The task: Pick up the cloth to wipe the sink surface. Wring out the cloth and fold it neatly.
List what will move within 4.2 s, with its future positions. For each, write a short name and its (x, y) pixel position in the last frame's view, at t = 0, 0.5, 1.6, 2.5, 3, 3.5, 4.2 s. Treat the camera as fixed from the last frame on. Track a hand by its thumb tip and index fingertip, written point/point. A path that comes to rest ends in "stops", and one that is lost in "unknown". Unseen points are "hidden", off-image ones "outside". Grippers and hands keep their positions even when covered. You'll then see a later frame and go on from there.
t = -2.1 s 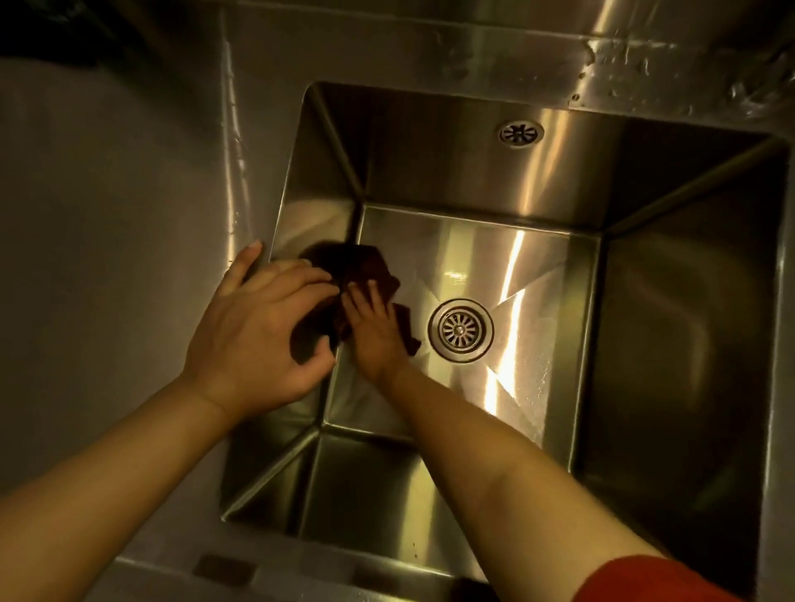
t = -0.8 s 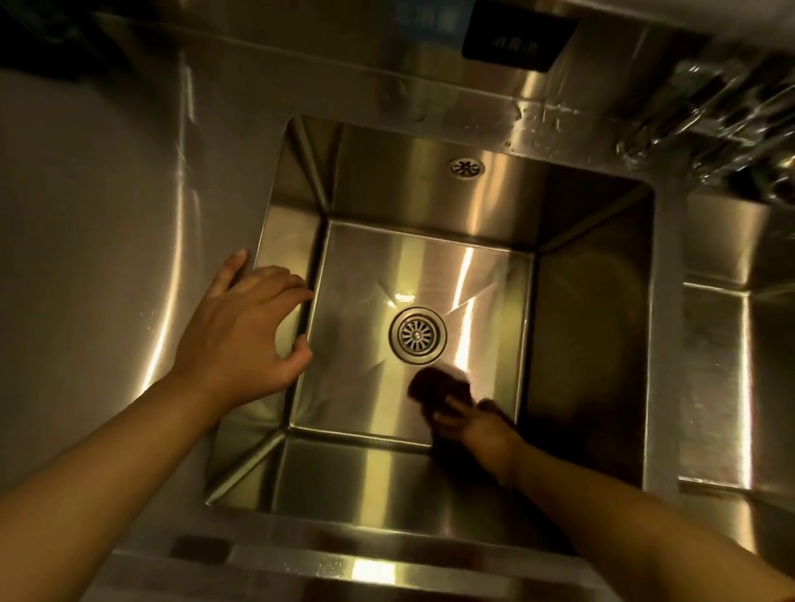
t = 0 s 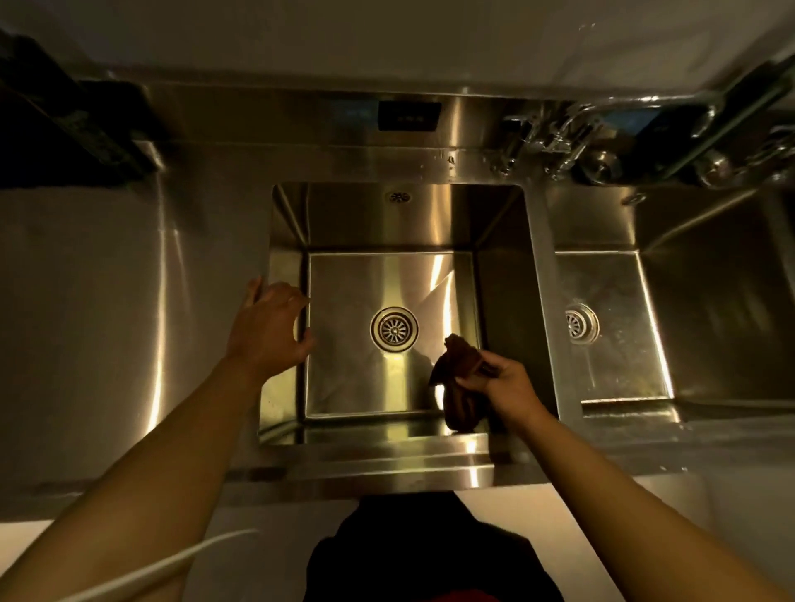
dark reddish-brown cloth: (458, 379) (571, 433) (578, 417) (734, 428) outside (769, 434) (705, 432)
left hand: (310, 332)/(303, 305) (460, 400)/(467, 369) (527, 476)/(530, 445) (702, 483)/(696, 444) outside (705, 472)/(716, 438) (680, 474)/(669, 431)
right hand: (459, 385)/(459, 355) (566, 421)/(569, 397) (569, 443)/(555, 407) (751, 458)/(738, 422) outside (781, 469)/(765, 428) (717, 474)/(691, 443)

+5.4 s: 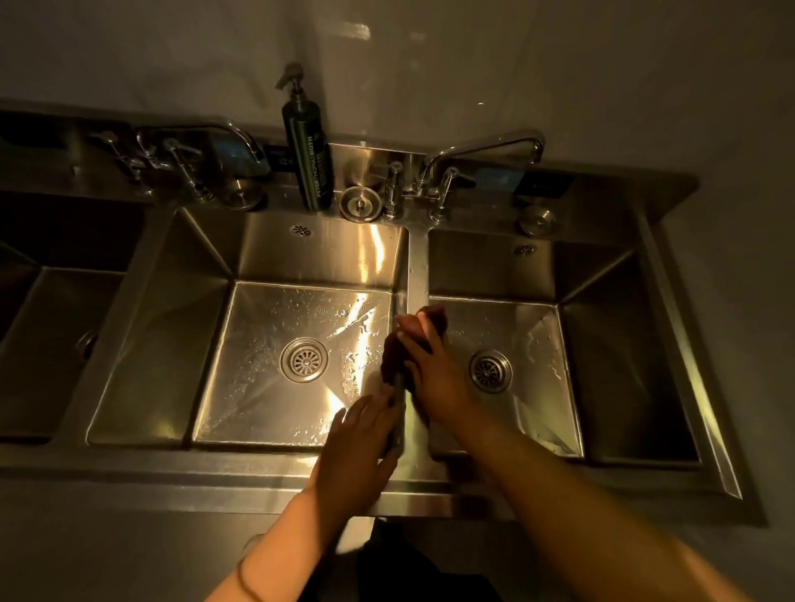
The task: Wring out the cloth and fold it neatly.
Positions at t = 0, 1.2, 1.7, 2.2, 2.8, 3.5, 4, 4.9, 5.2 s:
dark reddish-brown cloth: (410, 344) (413, 376) (381, 387) (233, 344) (194, 287) (170, 343) (202, 337) (196, 431) (296, 435)
left hand: (398, 446)/(403, 400) (370, 450)/(405, 420) (285, 424)/(306, 390) (147, 361)/(129, 317) (155, 373)/(130, 314) stops
right hand: (405, 359)/(391, 329) (409, 403)/(401, 370) (375, 401)/(371, 375) (246, 326)/(245, 324) (184, 291)/(202, 282) (150, 368)/(163, 342) (190, 343)/(204, 329) (196, 444)/(195, 446) (306, 449)/(308, 448)

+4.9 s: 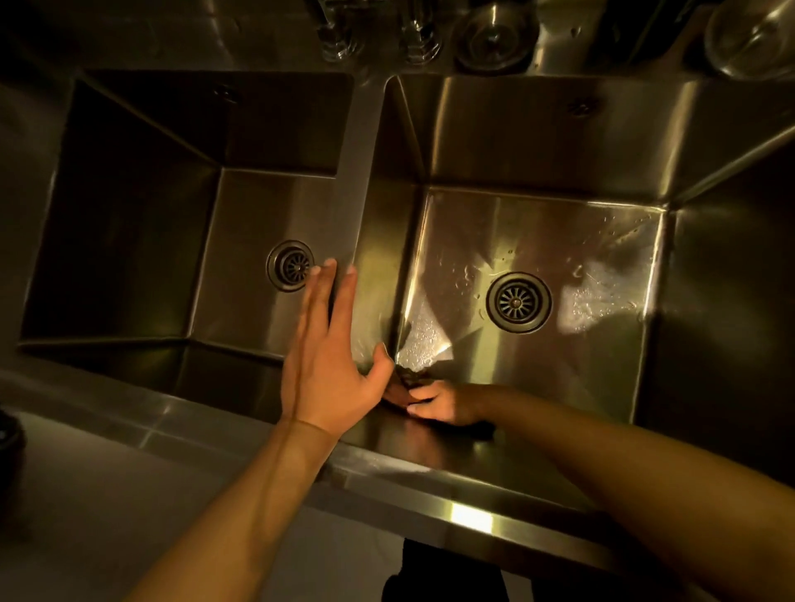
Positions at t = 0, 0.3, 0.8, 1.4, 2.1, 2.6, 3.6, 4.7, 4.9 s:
dark reddish-brown cloth: (407, 391) (529, 418) (435, 412) (560, 436) (704, 341) (733, 241) (529, 240) (435, 288) (440, 354)
left hand: (380, 344)/(344, 267) (380, 344)/(345, 270) (384, 348)/(346, 270) (381, 352)/(356, 282) (603, 435)/(584, 388) (598, 434)/(574, 385) (390, 306)/(359, 229) (388, 309)/(377, 260) (388, 311)/(377, 260)
right hand: (412, 411)/(406, 405) (553, 447)/(542, 435) (423, 429)/(424, 429) (562, 459)/(556, 457) (692, 406)/(674, 372) (708, 298)/(698, 275) (533, 247)/(530, 232) (420, 337)/(413, 289) (458, 398)/(418, 367)

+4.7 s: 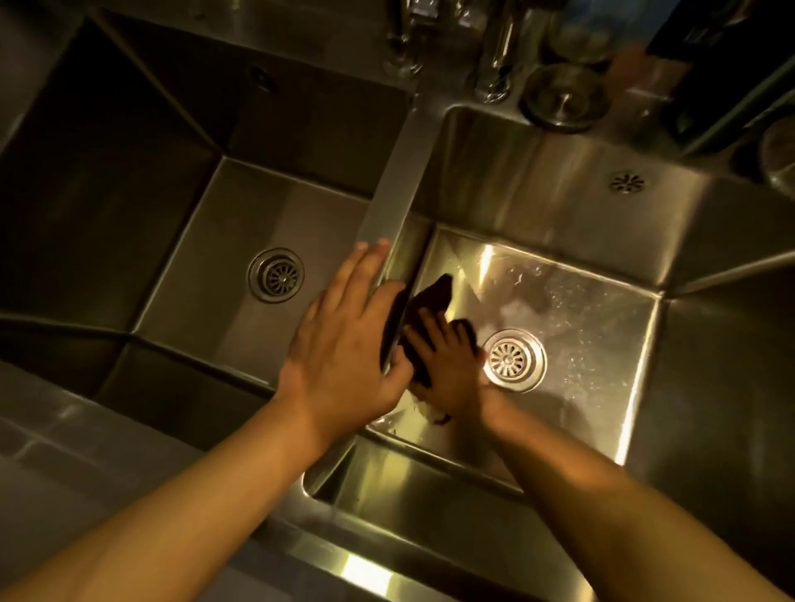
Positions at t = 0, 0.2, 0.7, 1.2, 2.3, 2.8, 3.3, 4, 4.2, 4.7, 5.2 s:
dark reddish-brown cloth: (434, 330) (426, 401) (462, 265) (611, 356) (594, 322) (527, 461) (447, 369) (421, 366) (462, 426) (615, 322) (435, 336)
left hand: (405, 349)/(401, 291) (406, 351)/(400, 291) (397, 345)/(398, 291) (402, 353)/(397, 296) (399, 349)/(398, 302) (395, 355)/(395, 310) (401, 352)/(399, 314) (400, 353)/(397, 316) (399, 352)/(399, 316) (399, 355)/(400, 320) (399, 355)/(399, 325)
right hand: (409, 380)/(410, 327) (437, 454)/(401, 413) (474, 295)/(447, 258) (599, 403)/(596, 355) (594, 331)/(608, 300) (519, 453)/(523, 436) (460, 406)/(464, 379) (409, 413)/(392, 376) (476, 465)/(441, 453) (580, 348)/(596, 305) (413, 371)/(401, 338)

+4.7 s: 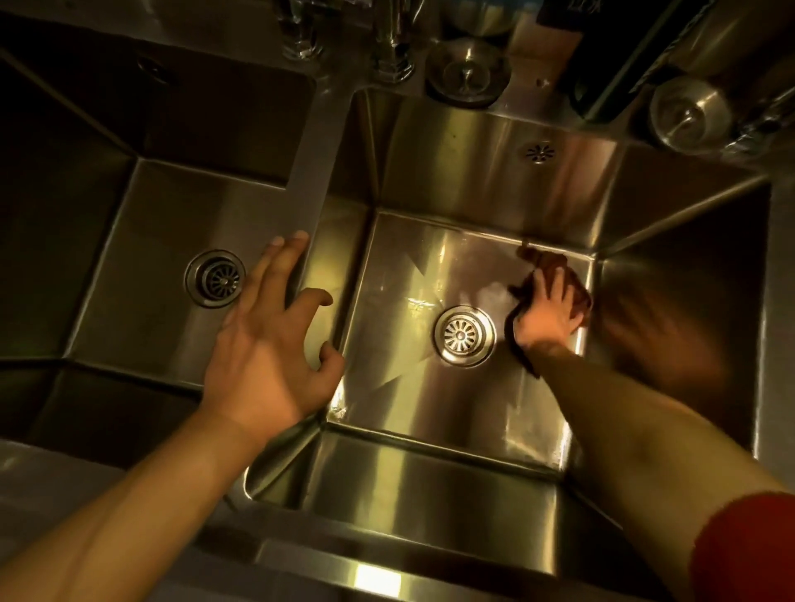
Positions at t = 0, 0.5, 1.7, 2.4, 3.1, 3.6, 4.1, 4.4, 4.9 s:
dark reddish-brown cloth: (553, 288) (385, 322) (403, 263) (516, 395) (487, 272) (393, 406) (554, 391) (552, 429) outside
left hand: (333, 347)/(331, 312) (333, 347)/(330, 317) (333, 347)/(329, 321) (334, 351)/(329, 326) (334, 350)/(330, 325) (334, 346)/(329, 324) (335, 349)/(329, 317) (338, 354)/(329, 319) (357, 382)/(361, 316)
right hand: (523, 316)/(535, 274) (366, 359)/(351, 328) (379, 293)/(371, 257) (538, 448)/(492, 400) (458, 279)/(457, 259) (390, 437)/(365, 423) (572, 407)/(554, 382) (573, 437)/(555, 395) outside

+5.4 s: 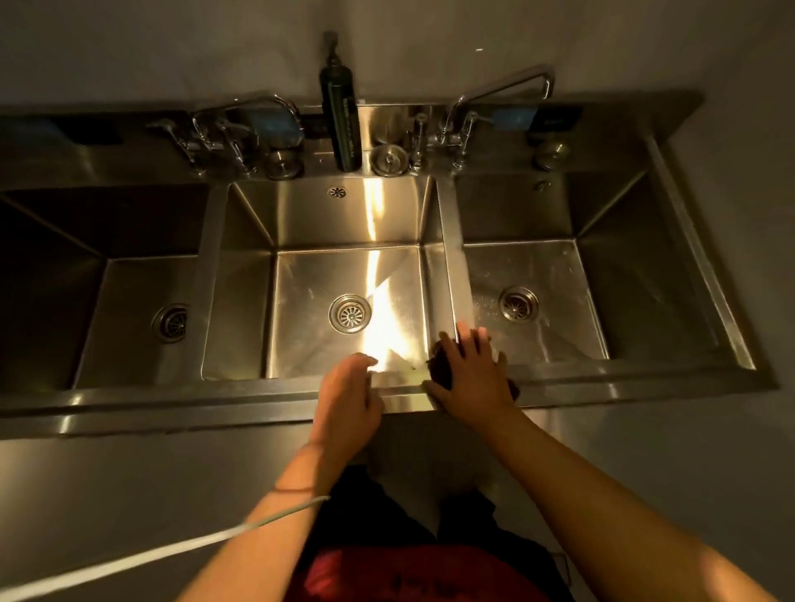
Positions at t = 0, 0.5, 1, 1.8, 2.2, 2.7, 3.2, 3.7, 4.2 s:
dark reddish-brown cloth: (457, 369) (543, 365) (638, 371) (595, 370) (711, 361) (715, 276) (691, 263) (654, 178) (640, 160)
left hand: (371, 395)/(377, 365) (461, 434)/(465, 404) (513, 404)/(510, 377) (554, 397)/(547, 371) (674, 394)/(655, 357) (694, 377)/(677, 347) (691, 339)/(676, 313) (672, 265)/(657, 241) (624, 229)/(610, 211)
right hand: (427, 386)/(440, 343) (558, 392)/(543, 365) (633, 373)/(612, 356) (595, 391)/(586, 356) (707, 370)/(695, 345) (722, 306)/(725, 275) (678, 296)/(697, 265) (648, 196)/(656, 168) (640, 169)/(640, 148)

